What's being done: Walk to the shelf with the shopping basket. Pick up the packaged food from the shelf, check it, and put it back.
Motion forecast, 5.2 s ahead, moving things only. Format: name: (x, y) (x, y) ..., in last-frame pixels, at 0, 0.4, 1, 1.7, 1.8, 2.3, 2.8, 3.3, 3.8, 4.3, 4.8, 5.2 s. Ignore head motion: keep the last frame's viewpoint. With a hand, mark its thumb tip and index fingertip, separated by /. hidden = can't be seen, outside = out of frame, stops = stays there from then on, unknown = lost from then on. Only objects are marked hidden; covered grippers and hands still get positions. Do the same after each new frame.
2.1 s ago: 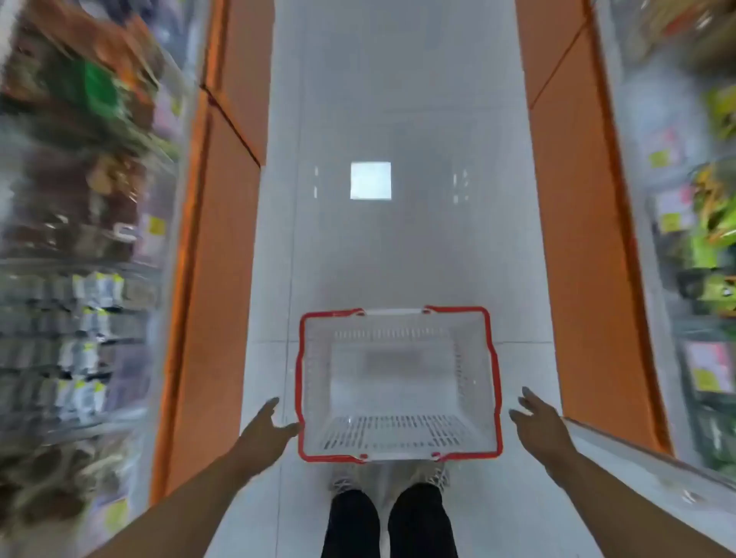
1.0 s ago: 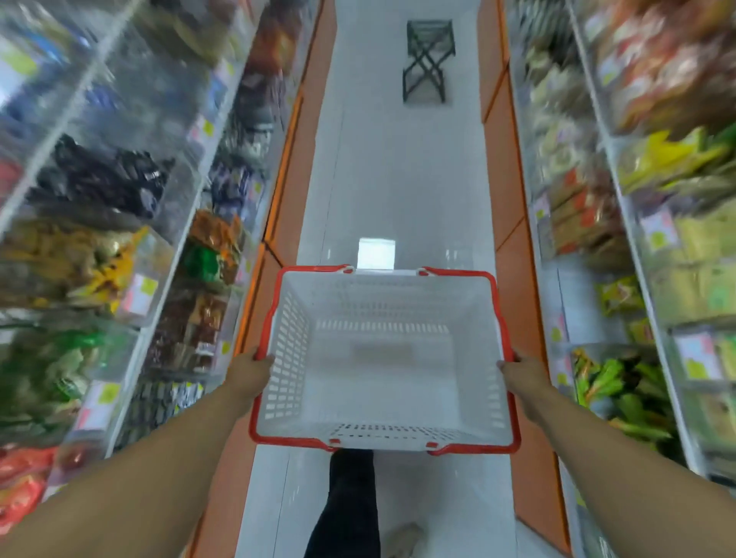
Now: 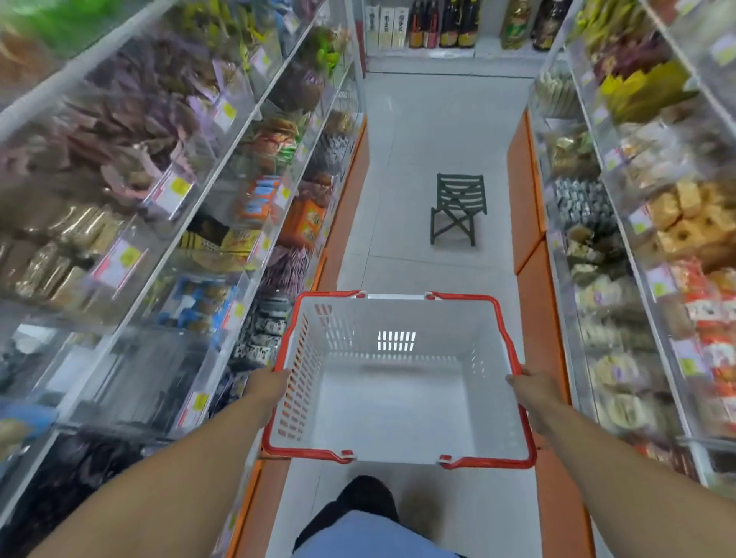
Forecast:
white shopping basket with red handles: (398, 380) (401, 275) (414, 184) (407, 138) (404, 132) (394, 129) (396, 179) (384, 216) (382, 204) (374, 203) stops
small silver and yellow snack packet: hidden hidden hidden hidden hidden hidden hidden hidden hidden (341, 161) (338, 141) (343, 146)
left hand: (287, 371)/(286, 370) (314, 264)/(309, 268) (347, 170)/(339, 178) (360, 137)/(355, 145) (359, 135)/(356, 143) (367, 138)/(368, 141) (387, 185)/(389, 193) (383, 228)/(383, 230) (372, 191)/(369, 197) (346, 163)/(341, 159) (341, 147)/(335, 149) (353, 149)/(345, 151)
right hand: (506, 374)/(500, 370) (485, 259)/(483, 257) (482, 159)/(476, 158) (448, 90)/(445, 92) (441, 83)/(438, 84) (415, 71)/(410, 75) (396, 128)/(395, 133) (391, 167)/(391, 171) (377, 158)/(372, 161) (340, 157)/(333, 157) (333, 133)/(335, 133) (336, 137)/(337, 139)

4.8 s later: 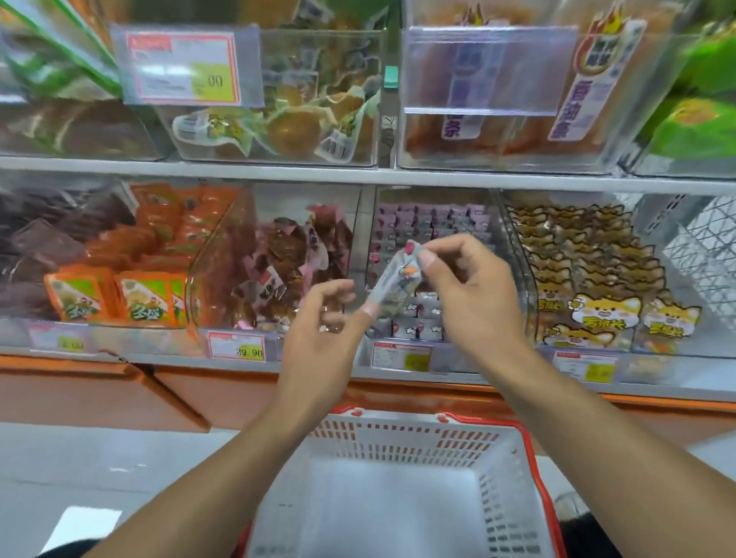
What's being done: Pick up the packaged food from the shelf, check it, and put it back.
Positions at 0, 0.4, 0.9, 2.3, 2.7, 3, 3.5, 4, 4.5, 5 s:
small silver and yellow snack packet: (394, 281) (407, 315) (384, 321) (389, 328) (400, 305) (417, 287) (397, 298) (380, 328) (380, 328) hidden
small silver and yellow snack packet: hidden hidden hidden hidden hidden hidden hidden (401, 329) (412, 299) (408, 312)
left hand: (372, 303)/(360, 287) (381, 357)/(386, 331) (335, 342)/(345, 331) (340, 357)/(345, 353) (376, 363)/(366, 327) (386, 359)/(388, 319) (395, 367)/(378, 315) (389, 364)/(373, 291) (383, 372)/(374, 300) (365, 320)/(374, 315)
right hand: (425, 252)/(419, 256) (444, 281)/(441, 286) (427, 304)/(421, 282) (407, 309)/(405, 310) (397, 310)/(415, 288) (422, 260)/(433, 259) (389, 297)/(404, 276) (385, 322)/(377, 299) (426, 268)/(429, 273) (453, 294)/(451, 299)

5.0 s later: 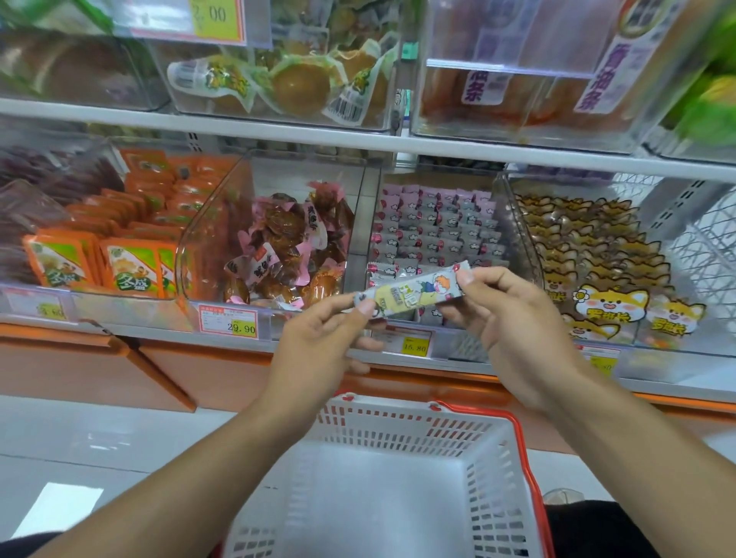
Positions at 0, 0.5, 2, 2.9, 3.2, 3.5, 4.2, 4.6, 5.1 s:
small silver and yellow snack packet: (413, 291) (404, 299) (405, 300) (405, 312) (407, 312) (407, 312) hidden hidden hidden
small silver and yellow snack packet: hidden hidden hidden hidden (430, 311) (435, 302) (408, 290) (396, 293) (403, 299)
left hand: (367, 297)/(375, 293) (345, 301)/(355, 318) (353, 316)/(375, 324) (407, 372)/(395, 287) (402, 378)/(404, 294) (401, 379)/(404, 293) (349, 301)/(362, 307) (338, 299)/(355, 308) (379, 315)/(374, 285)
right hand: (460, 276)/(457, 281) (424, 313)/(425, 266) (426, 311)/(431, 278) (413, 310)/(400, 303) (426, 303)/(423, 280) (439, 279)/(440, 288) (457, 283)/(455, 283) (446, 283)/(446, 264) (434, 294)/(432, 275)

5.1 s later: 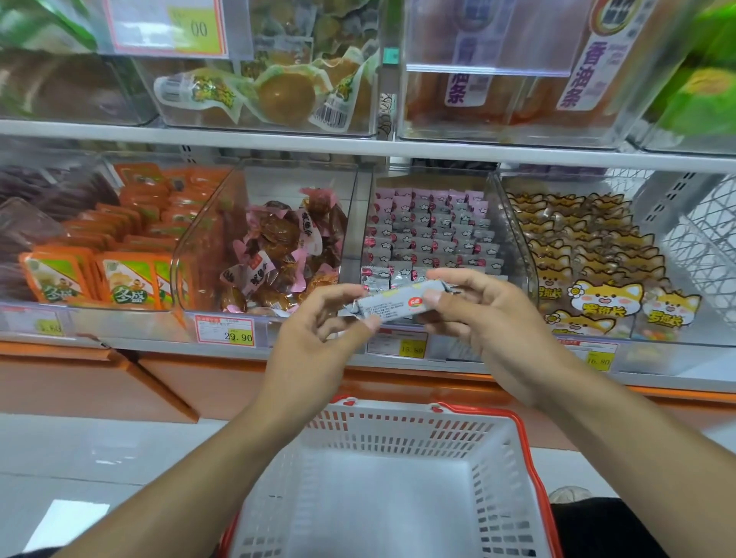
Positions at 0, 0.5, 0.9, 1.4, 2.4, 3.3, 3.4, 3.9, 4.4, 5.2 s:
small silver and yellow snack packet: (397, 301) (400, 304) (409, 300) (425, 293) (427, 317) hidden hidden hidden hidden hidden
small silver and yellow snack packet: hidden hidden hidden hidden (450, 317) (405, 293) (405, 293) (405, 300) (400, 309) (411, 294)
left hand: (373, 318)/(367, 288) (357, 294)/(382, 309) (363, 302)/(381, 310) (371, 328)/(380, 325) (418, 385)/(422, 306) (344, 308)/(360, 313) (343, 305)/(362, 313) (339, 301)/(351, 303) (372, 308)/(361, 298) (366, 310)/(375, 322)
right hand: (427, 296)/(425, 276) (424, 326)/(419, 265) (438, 282)/(426, 288) (466, 270)/(459, 263) (445, 310)/(441, 302) (456, 288)/(452, 287) (455, 287)/(455, 288) (424, 312)/(422, 278) (434, 286)/(429, 322) (455, 267)/(439, 281)

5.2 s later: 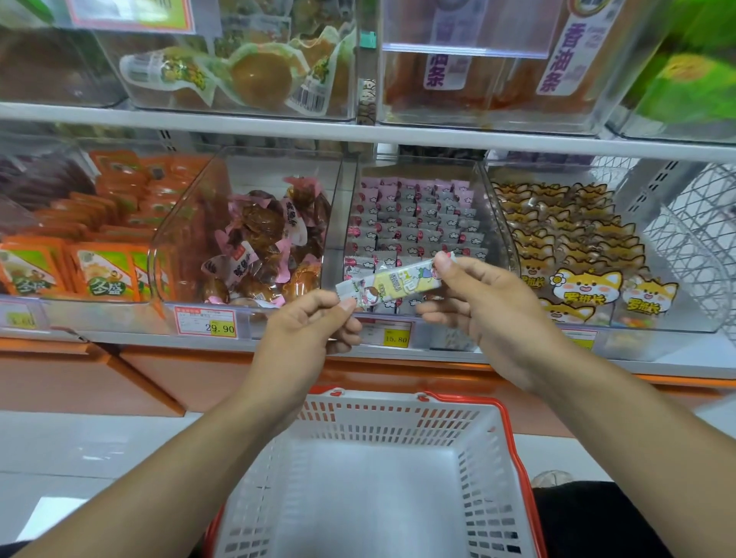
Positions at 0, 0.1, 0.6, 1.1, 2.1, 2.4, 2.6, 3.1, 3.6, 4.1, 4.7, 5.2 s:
small silver and yellow snack packet: (393, 283) (393, 284) (455, 254) (435, 309) hidden hidden hidden hidden hidden hidden hidden hidden
small silver and yellow snack packet: hidden hidden hidden hidden (424, 296) (401, 297) (390, 304) (400, 318) (399, 315) (412, 328) (452, 299) (475, 291)
left hand: (348, 300)/(356, 311) (350, 303)/(358, 317) (397, 353)/(406, 304) (411, 365)/(422, 317) (381, 299)/(390, 286) (351, 301)/(359, 288) (349, 301)/(351, 295) (348, 304)/(350, 315) (379, 329)/(372, 291) (381, 318)/(394, 330) (384, 314)/(396, 312) (436, 378)/(446, 313)
right hand: (437, 255)/(421, 270) (441, 256)/(422, 268) (485, 221)/(480, 212) (446, 301)/(422, 299) (457, 274)/(457, 276) (441, 297)/(438, 295) (433, 308)/(436, 307) (411, 340)/(410, 290) (434, 305)/(420, 300) (433, 343)/(423, 291) (486, 277)/(460, 285) (464, 295)/(475, 276)

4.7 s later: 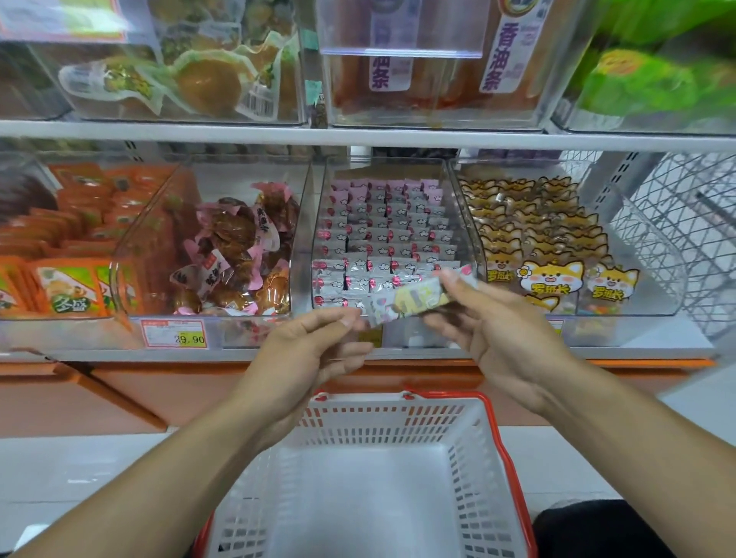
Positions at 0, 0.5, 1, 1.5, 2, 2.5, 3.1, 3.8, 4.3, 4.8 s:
small silver and yellow snack packet: (419, 297) (442, 288) (432, 305) hidden hidden hidden hidden hidden hidden hidden
small silver and yellow snack packet: hidden hidden (456, 304) (478, 259) (384, 295) (379, 297) (366, 307) (375, 322) (393, 296) (407, 286)
left hand: (352, 316)/(364, 313) (408, 376)/(414, 311) (415, 382)/(423, 343) (399, 338)/(399, 312) (329, 291)/(344, 306) (320, 300)/(332, 309) (317, 306)/(324, 288) (351, 307)/(366, 327) (353, 307)/(362, 306) (365, 325)/(382, 327)
right hand: (447, 273)/(426, 283) (430, 292)/(441, 273) (458, 297)/(456, 299) (527, 210)/(532, 219) (435, 282)/(428, 295) (432, 283)/(425, 294) (392, 320)/(397, 291) (395, 336)/(385, 287) (426, 285)/(427, 269) (451, 262)/(452, 256)

